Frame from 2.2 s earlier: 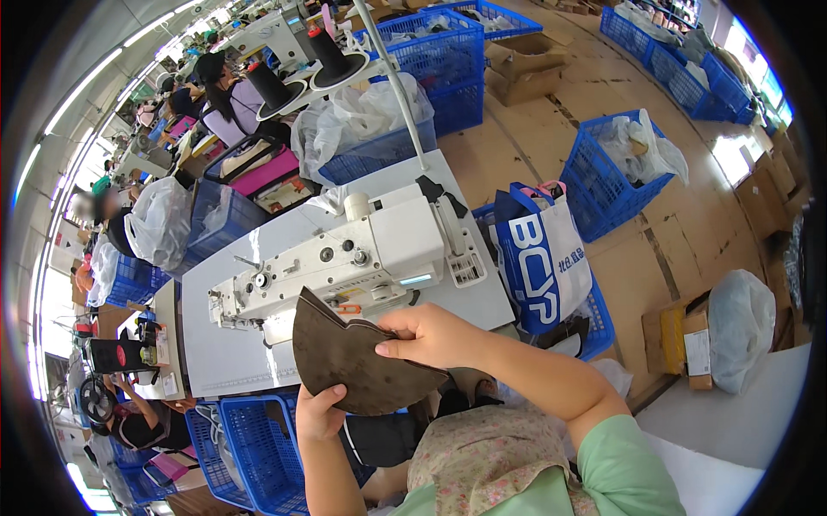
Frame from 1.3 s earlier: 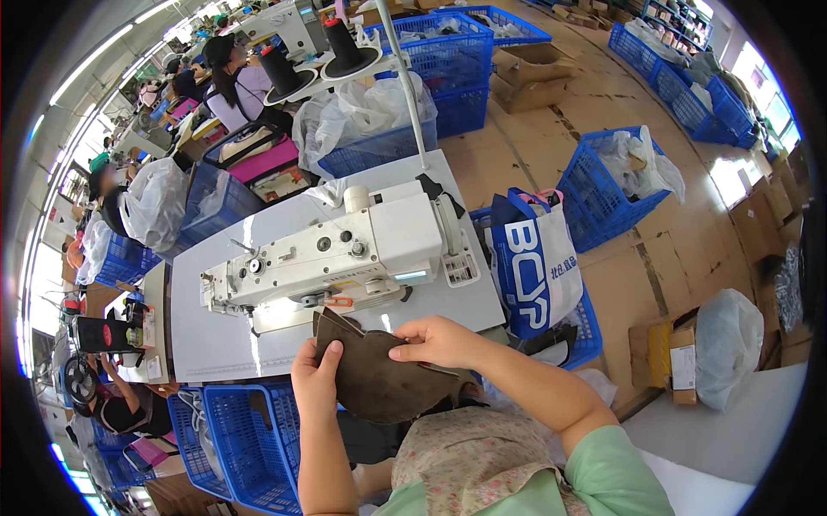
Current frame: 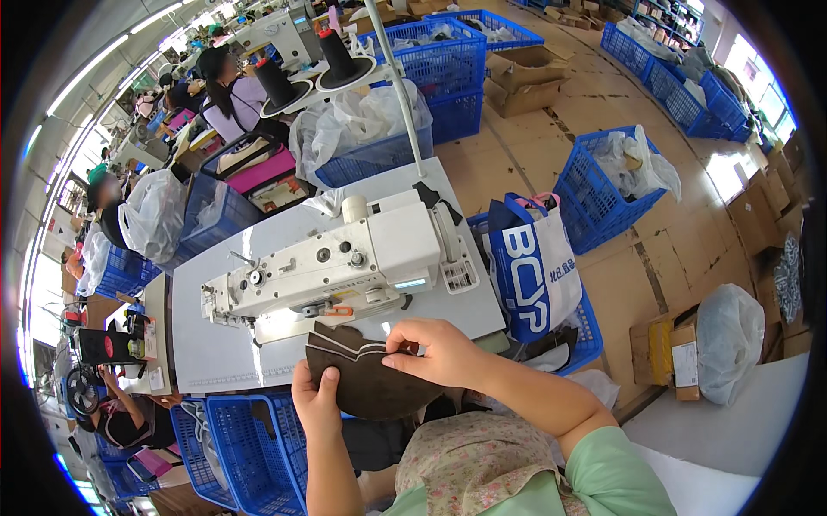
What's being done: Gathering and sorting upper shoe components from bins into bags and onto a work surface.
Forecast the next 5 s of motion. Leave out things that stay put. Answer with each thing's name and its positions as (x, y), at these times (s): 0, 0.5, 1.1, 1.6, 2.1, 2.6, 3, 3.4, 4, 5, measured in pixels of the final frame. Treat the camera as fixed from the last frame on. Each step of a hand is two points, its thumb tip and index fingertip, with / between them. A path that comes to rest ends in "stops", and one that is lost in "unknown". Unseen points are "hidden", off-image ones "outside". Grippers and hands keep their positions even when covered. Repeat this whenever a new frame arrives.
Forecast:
stack of brown shoe upper pieces: (367, 379) (362, 383) (363, 380) (362, 385) (359, 383) (363, 384) (371, 384) (360, 379) (353, 350) (361, 341)
left hand: (332, 366)/(328, 359) (328, 368)/(322, 356) (328, 368)/(321, 352) (333, 385)/(331, 355) (338, 385)/(333, 356) (324, 382)/(327, 354) unknown
right hand: (390, 363)/(395, 352) (387, 368)/(381, 335) (391, 366)/(377, 331) (390, 367)/(375, 328) (391, 374)/(377, 333) (397, 366)/(385, 341) (405, 335)/(386, 343) (418, 330)/(391, 330) (407, 313)/(394, 315) (411, 304)/(403, 302)

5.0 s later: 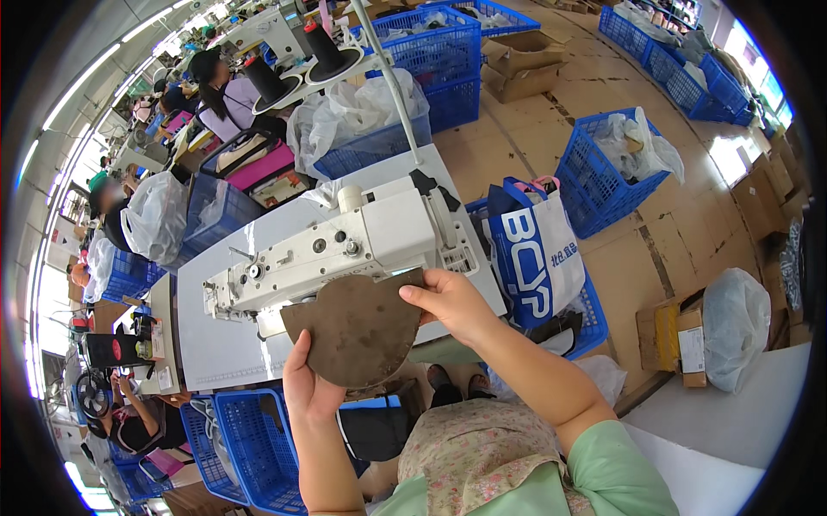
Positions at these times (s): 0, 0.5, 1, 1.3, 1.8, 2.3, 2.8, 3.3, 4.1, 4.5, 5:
stack of brown shoe upper pieces: (357, 329) (359, 329) (359, 328) (357, 329) (355, 331) (356, 331) (359, 332) (360, 336) (421, 401) (410, 389) (367, 385)
right hand: (405, 291)/(398, 290) (407, 286)/(400, 292) (409, 285)/(401, 292) (407, 286)/(398, 292) (405, 289)/(397, 294) (405, 290)/(398, 295) (408, 289)/(399, 294) (410, 298)/(402, 293) (445, 384)/(450, 372) (442, 367)/(448, 363) (446, 341)/(453, 339)

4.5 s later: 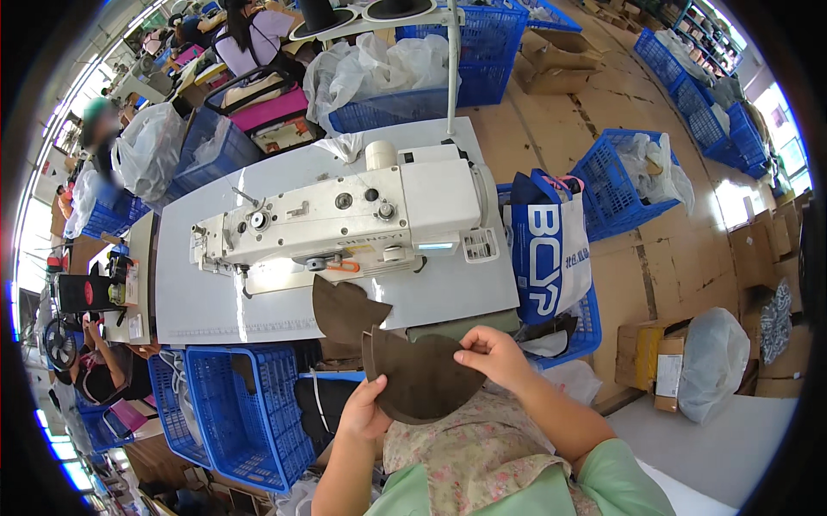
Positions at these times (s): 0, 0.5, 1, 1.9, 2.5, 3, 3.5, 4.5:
stack of brown shoe upper pieces: (420, 377) (374, 367) (397, 385) (355, 373) (354, 322) (367, 353) (383, 347) (393, 343)
single brown shoe upper piece: hidden (432, 342) (445, 352) (445, 305) (437, 292) stops
brown scalloped shoe upper piece: (346, 310) (346, 310) (346, 310) (346, 310) (351, 289) (352, 313) hidden hidden
left hand: (383, 377)/(400, 360) (370, 365)/(385, 344) (391, 382)/(397, 364) (334, 380)/(336, 362) (337, 315)/(317, 311) (352, 357)/(350, 334) (340, 361)/(353, 336) (313, 349)/(371, 323)
right hand: (458, 356)/(464, 352) (468, 329)/(473, 328) (476, 341)/(482, 338) (467, 296)/(470, 291) (448, 318)/(445, 300) (392, 341)/(393, 327) (408, 334)/(417, 330) (431, 316)/(440, 320)

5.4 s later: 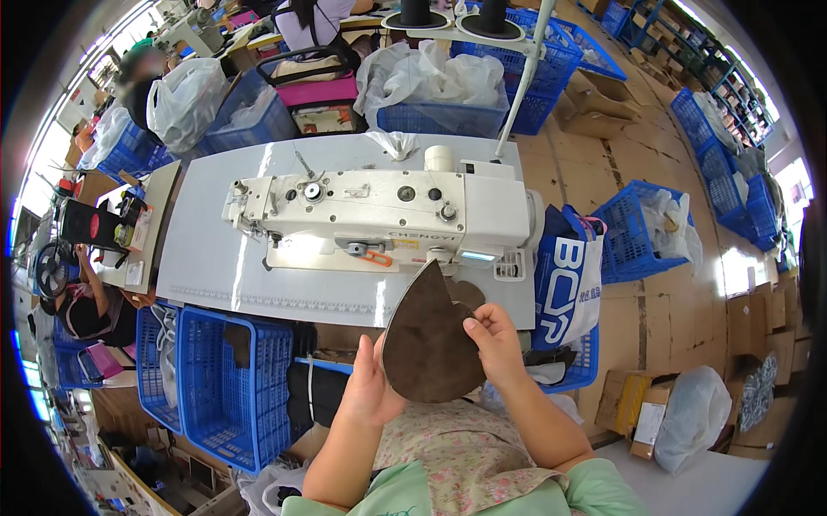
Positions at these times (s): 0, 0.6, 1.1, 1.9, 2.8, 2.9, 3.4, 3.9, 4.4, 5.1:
stack of brown shoe upper pieces: (430, 342) (421, 343) (416, 342) (425, 333) (410, 342) (406, 346) (395, 383) (395, 383) (386, 379) (386, 377)
left hand: (363, 334)/(419, 317) (386, 354)/(398, 322) (371, 344)/(388, 321) (347, 321)/(397, 307) (381, 353)/(382, 316) (376, 357)/(378, 321) (372, 384)/(380, 367) (375, 388)/(379, 373) (366, 384)/(369, 367) (368, 382)/(370, 366)
right hand: (467, 320)/(473, 325) (462, 337)/(470, 330) (463, 328)/(456, 307) (479, 345)/(460, 337) (454, 379)/(440, 352) (446, 384)/(432, 359) (435, 408)/(420, 390) (441, 388)/(431, 381) (475, 340)/(470, 343) (482, 329)/(477, 337)

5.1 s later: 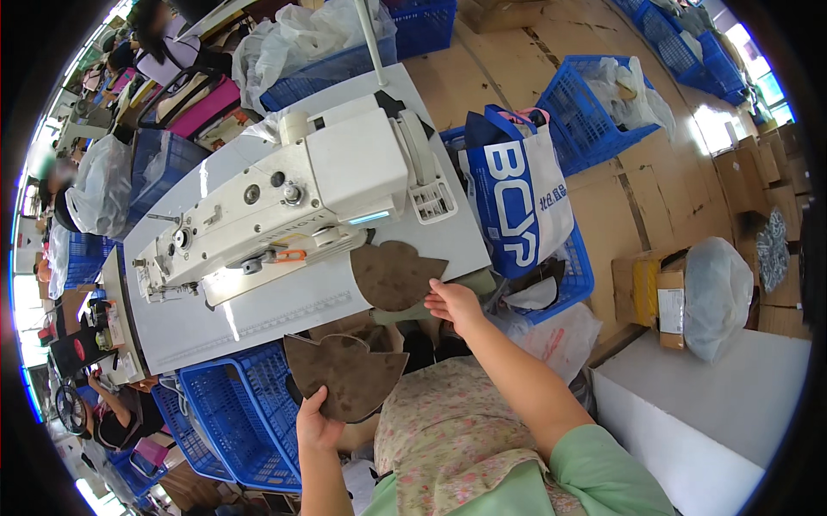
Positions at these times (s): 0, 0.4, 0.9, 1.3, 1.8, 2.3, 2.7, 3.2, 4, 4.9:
stack of brown shoe upper pieces: (342, 375) (352, 376) (353, 378) (355, 380) (358, 381) (358, 380) (358, 379) (366, 370) (463, 352) (528, 340)
white-backed shoe upper pieces: (532, 294) (532, 294) (532, 294) (532, 294) (532, 294) (532, 294) (532, 294) (532, 294) (536, 294) (573, 291)
right hand: (433, 283)/(433, 292) (443, 291)/(438, 288) (440, 297)/(433, 282) (442, 291)/(432, 280) (438, 290)/(438, 270) (432, 283)/(441, 265) (434, 280)/(439, 264) (441, 287)/(437, 277) (545, 305)/(547, 302) (602, 307)/(594, 294)

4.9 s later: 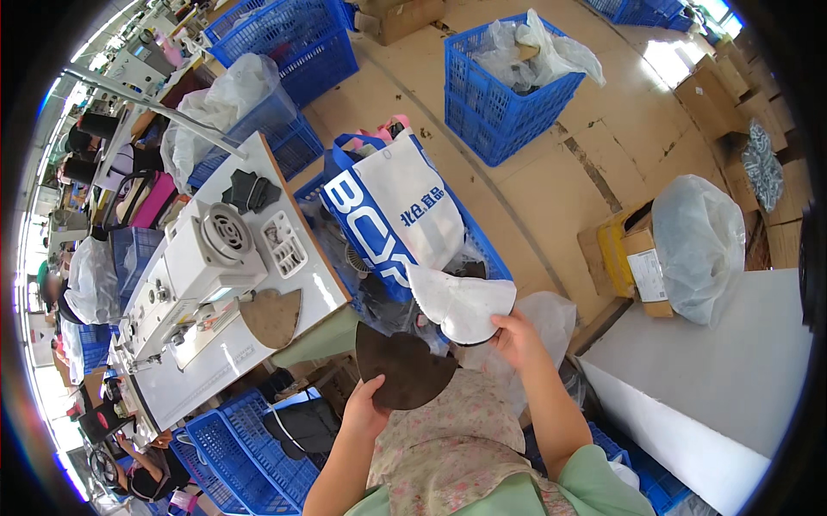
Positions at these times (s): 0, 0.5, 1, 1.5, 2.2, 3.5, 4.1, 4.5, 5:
stack of brown shoe upper pieces: (403, 369) (366, 376) (365, 329) (370, 332) (278, 314) (375, 364) (377, 376) (376, 381) (398, 372)
white-backed shoe upper pieces: (460, 304) (405, 348) (384, 365) (384, 376) (339, 319) (392, 386) (382, 380) (385, 384) (360, 387)
left hand: (382, 379)/(383, 361) (368, 376)/(380, 346) (369, 372)/(371, 349) (354, 369)/(360, 355) (312, 343)/(319, 318) (353, 370)/(356, 373) (323, 355)/(327, 359) (334, 363)/(339, 361) (344, 381)/(342, 365)
right hand: (494, 318)/(488, 302) (442, 361)/(441, 341) (417, 385)/(404, 366) (432, 422)/(431, 417) (425, 384)/(405, 372) (396, 379)/(379, 358) (404, 383)/(393, 369) (406, 387)/(390, 372) (380, 386)/(378, 351)

